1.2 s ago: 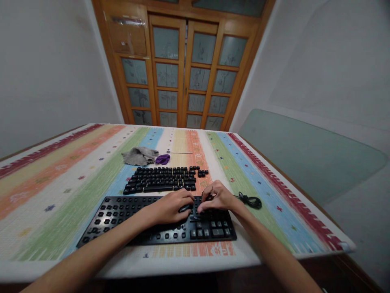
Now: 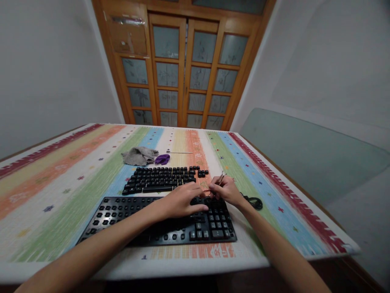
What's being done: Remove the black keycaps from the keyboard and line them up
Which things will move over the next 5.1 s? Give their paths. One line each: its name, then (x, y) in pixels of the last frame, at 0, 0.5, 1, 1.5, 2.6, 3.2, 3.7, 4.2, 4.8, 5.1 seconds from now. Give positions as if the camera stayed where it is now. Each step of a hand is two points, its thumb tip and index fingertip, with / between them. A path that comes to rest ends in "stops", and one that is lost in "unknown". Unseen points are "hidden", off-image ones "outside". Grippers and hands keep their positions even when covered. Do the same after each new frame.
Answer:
wire keycap puller: (218, 182) (223, 178) (231, 172) (233, 172) (214, 205) (211, 213) (209, 213) (200, 203) (211, 189) (215, 187)
black keycap: (205, 198) (207, 192) (208, 172) (207, 175) stops
black keycap: (199, 225) (199, 225) (199, 225) (199, 225) (199, 225) hidden hidden hidden (201, 206) (204, 202)
left hand: (207, 210)/(204, 202) (205, 193)/(204, 192) (208, 174)/(208, 174) (207, 176)/(205, 176) (192, 218)/(195, 215) (186, 241)/(193, 224) (186, 242)/(193, 223) (186, 241)/(192, 226) (202, 221)/(202, 200) (204, 213)/(204, 200)
right hand: (207, 185)/(210, 193) (212, 176)/(215, 185) (228, 163)/(225, 174) (228, 163)/(225, 174) (200, 210)/(207, 216) (198, 215)/(202, 220) (195, 219)/(201, 223) (186, 207)/(198, 215) (198, 194)/(203, 203) (204, 193)/(205, 200)

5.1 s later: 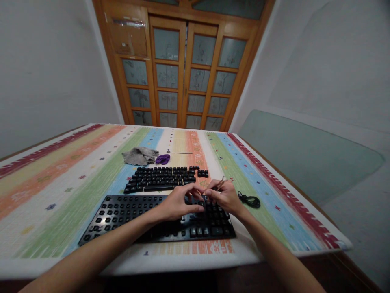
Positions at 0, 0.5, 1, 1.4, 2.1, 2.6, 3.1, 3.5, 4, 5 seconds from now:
wire keycap puller: (215, 186) (217, 186) (230, 177) (232, 177) (233, 179) (230, 183) (210, 220) (196, 226) (195, 207) (195, 207)
black keycap: (204, 199) (202, 193) (208, 180) (208, 174) (203, 180) stops
left hand: (204, 211)/(204, 197) (202, 201)/(203, 198) (208, 184)/(206, 182) (207, 177)/(206, 175) (203, 181)/(201, 182) (199, 179)/(200, 182) (185, 229)/(191, 222) (183, 240)/(192, 226) (184, 242)/(190, 225) (184, 242)/(187, 226)
right hand: (204, 191)/(205, 198) (203, 191)/(206, 195) (224, 172)/(222, 181) (232, 169)/(224, 178) (230, 172)/(227, 181) (221, 178)/(221, 189) (194, 226)/(199, 230) (181, 237)/(191, 236) (181, 212)/(192, 222) (182, 211)/(193, 222)

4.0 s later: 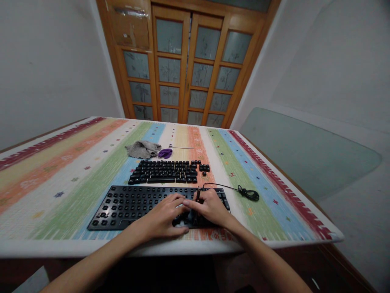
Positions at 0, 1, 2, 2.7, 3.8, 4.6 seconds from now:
wire keycap puller: (197, 198) (198, 198) (213, 187) (231, 183) (226, 197) (214, 210)
black keycap: hidden hidden (200, 201) (203, 178) stops
left hand: (186, 230)/(192, 214) (186, 229)/(189, 216) (195, 209)/(197, 207) (202, 180)/(202, 179) (202, 183)/(202, 183) (196, 229)/(198, 218)
right hand: (184, 202)/(194, 212) (185, 201)/(195, 211) (199, 189)/(203, 201) (222, 179)/(222, 189) (212, 199)/(214, 207) (201, 217)/(204, 220)

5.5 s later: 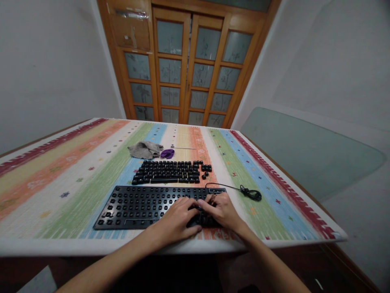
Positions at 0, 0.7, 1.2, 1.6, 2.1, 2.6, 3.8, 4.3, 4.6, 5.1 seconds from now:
wire keycap puller: (210, 201) (214, 191) (223, 189) (225, 190) (235, 188) (240, 191) (231, 208) (223, 212) (217, 212) (214, 196)
black keycap: hidden hidden (210, 201) (209, 199) (209, 179) stops
left hand: (199, 230)/(200, 217) (204, 224)/(204, 210) (210, 215)/(210, 201) (205, 205)/(205, 202) (208, 180)/(208, 179) (207, 179)/(207, 178) (203, 216)/(207, 204) (204, 228)/(205, 216) (203, 228)/(207, 214) (203, 229)/(203, 217)
right hand: (199, 201)/(206, 215) (202, 190)/(208, 205) (210, 189)/(212, 201) (213, 187)/(214, 198) (223, 186)/(225, 196) (229, 188)/(231, 199) (216, 209)/(219, 217) (209, 216)/(213, 221) (205, 217)/(210, 222) (201, 197)/(210, 210)

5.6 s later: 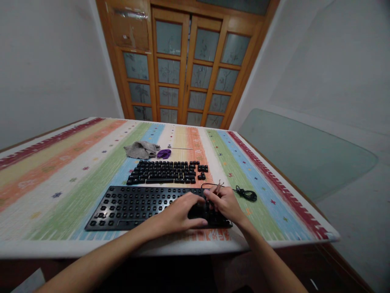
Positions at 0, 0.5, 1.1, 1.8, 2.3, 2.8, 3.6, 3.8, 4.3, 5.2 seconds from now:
wire keycap puller: (216, 190) (223, 193) (238, 185) (242, 188) (237, 188) (225, 185) (212, 183) (211, 178) (212, 172) (221, 176)
black keycap: (208, 207) (210, 205) (213, 186) (208, 178) stops
black keycap: hidden hidden hidden (209, 195) (209, 195) hidden hidden hidden (208, 189) (209, 185)
left hand: (205, 224)/(206, 207) (208, 213)/(209, 205) (214, 189)/(212, 187) (207, 178)/(207, 177) (207, 179)/(206, 176) (202, 187)/(204, 187) (203, 205)/(203, 201) (203, 205)/(205, 201) (203, 205)/(205, 201) (204, 194)/(206, 190)
right hand: (204, 192)/(207, 206) (211, 193)/(212, 204) (231, 180)/(227, 190) (233, 183)/(231, 193) (227, 183)/(226, 194) (213, 185)/(214, 193) (201, 184)/(207, 191) (201, 179)/(207, 188) (202, 174)/(208, 185) (211, 176)/(213, 186)

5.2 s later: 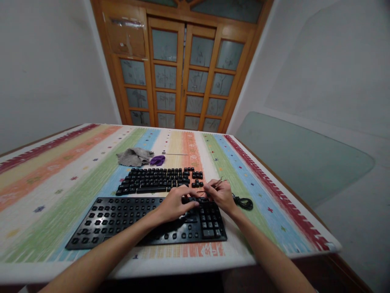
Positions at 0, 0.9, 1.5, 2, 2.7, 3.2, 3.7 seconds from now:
wire keycap puller: (214, 185) (224, 181) (232, 179) (229, 180) (219, 187) (218, 197) (215, 200)
black keycap: (202, 195) (203, 167) (209, 171) stops
left hand: (197, 204)/(199, 200) (199, 170)/(203, 168) (206, 171)/(209, 171) (206, 173)/(209, 170) (203, 186)/(204, 187) (197, 208)/(202, 207) (196, 209)/(202, 206)
right hand: (203, 186)/(206, 196) (218, 176)/(217, 188) (228, 172)/(225, 182) (223, 174)/(222, 185) (205, 192)/(211, 200) (206, 198)/(210, 205) (202, 200)/(206, 207)

